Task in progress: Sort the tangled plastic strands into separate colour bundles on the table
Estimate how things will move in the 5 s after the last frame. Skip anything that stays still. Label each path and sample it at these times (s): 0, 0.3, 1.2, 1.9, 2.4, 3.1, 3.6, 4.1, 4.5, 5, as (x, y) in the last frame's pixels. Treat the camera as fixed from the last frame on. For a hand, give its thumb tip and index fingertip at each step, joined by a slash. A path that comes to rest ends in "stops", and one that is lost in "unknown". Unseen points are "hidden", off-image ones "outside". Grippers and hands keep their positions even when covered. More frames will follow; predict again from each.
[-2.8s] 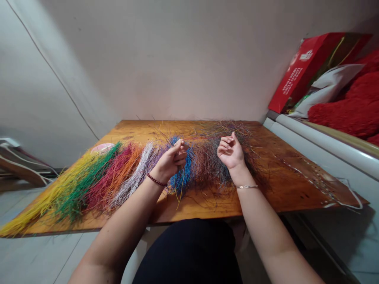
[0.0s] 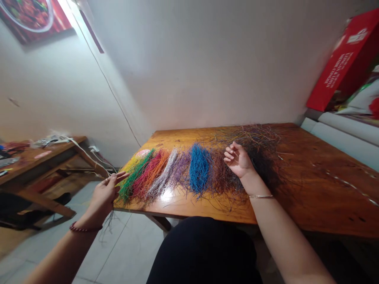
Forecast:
handful of mixed-colour plastic strands: (110, 192) (108, 193) (204, 168) (204, 169) (205, 166) (207, 170) (209, 171) (209, 170) (205, 166) (206, 168)
left hand: (120, 175)/(125, 174) (115, 173)/(120, 173) (208, 159)/(208, 164) (209, 160)/(211, 166) (209, 159)/(211, 166) (213, 163)/(214, 170) (214, 165)/(216, 173) (213, 164)/(215, 172) (210, 158)/(211, 167) (211, 161)/(212, 168)
right hand: (233, 144)/(235, 150) (232, 144)/(234, 150) (210, 156)/(208, 157) (225, 146)/(226, 147) (211, 155)/(210, 154) (220, 148)/(220, 148) (218, 149)/(217, 149) (219, 149)/(220, 149) (229, 143)/(231, 145) (227, 145)/(228, 145)

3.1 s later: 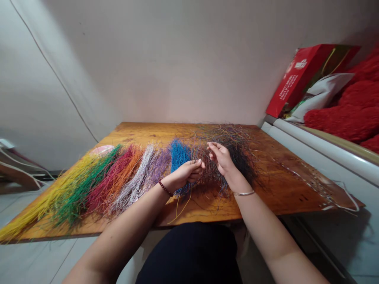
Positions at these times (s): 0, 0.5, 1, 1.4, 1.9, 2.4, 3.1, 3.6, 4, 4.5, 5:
right hand: (209, 145)/(208, 145) (207, 146)/(205, 145) (209, 145)/(208, 145) (220, 140)/(219, 141) (217, 141)/(217, 142) (213, 143)/(212, 146) (204, 150)/(199, 154) (202, 152)/(201, 149) (202, 153)/(205, 149) (206, 150)/(203, 148) (207, 147)/(204, 153)

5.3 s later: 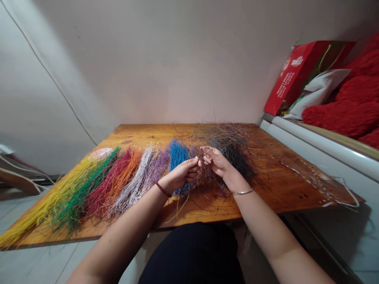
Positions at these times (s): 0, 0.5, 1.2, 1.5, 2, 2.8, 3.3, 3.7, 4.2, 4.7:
left hand: (199, 159)/(200, 167) (200, 159)/(200, 168) (200, 159)/(201, 168) (199, 159)/(200, 167) (199, 159)/(200, 167) (203, 162)/(203, 171) (203, 163)/(203, 173) (205, 166)/(204, 175) (204, 164)/(203, 173) (204, 163)/(203, 171)
right hand: (203, 149)/(202, 150) (202, 152)/(199, 150) (208, 143)/(211, 152) (218, 138)/(223, 151) (210, 144)/(208, 146) (202, 151)/(197, 152) (200, 154)/(195, 153) (198, 157)/(193, 156) (201, 150)/(204, 158) (205, 147)/(205, 155)

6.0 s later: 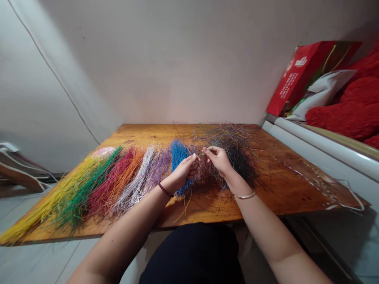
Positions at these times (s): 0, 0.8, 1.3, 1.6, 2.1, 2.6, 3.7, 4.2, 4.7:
right hand: (204, 149)/(203, 153) (206, 147)/(205, 150) (211, 143)/(211, 146) (207, 146)/(206, 149) (206, 147)/(205, 149) (203, 150)/(203, 149) (202, 152)/(199, 153) (204, 151)/(199, 153) (201, 153)/(198, 153)

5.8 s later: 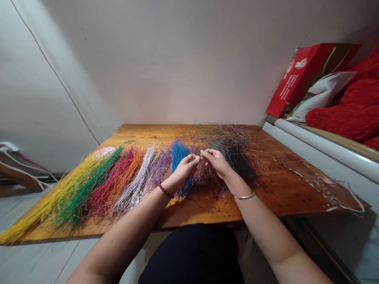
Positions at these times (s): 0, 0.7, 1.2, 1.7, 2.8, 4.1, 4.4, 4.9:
right hand: (202, 152)/(201, 157) (200, 156)/(208, 156) (201, 152)/(199, 154) (203, 156)/(196, 153) (208, 147)/(207, 157) (199, 157)/(200, 161) (202, 151)/(197, 157) (211, 145)/(210, 154)

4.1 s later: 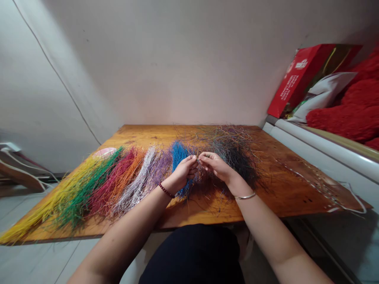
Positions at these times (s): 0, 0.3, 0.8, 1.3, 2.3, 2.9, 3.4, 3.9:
left hand: (200, 158)/(194, 163) (199, 157)/(196, 161) (200, 159)/(195, 163) (200, 159)/(194, 164) (203, 159)/(200, 165) (203, 164)/(199, 166) (205, 163)/(207, 162) (206, 165)/(207, 167)
right hand: (200, 157)/(201, 161) (203, 152)/(198, 157) (212, 145)/(210, 154) (218, 142)/(222, 152) (203, 153)/(192, 160) (198, 158)/(191, 163) (195, 163)/(191, 162) (196, 162)/(191, 160)

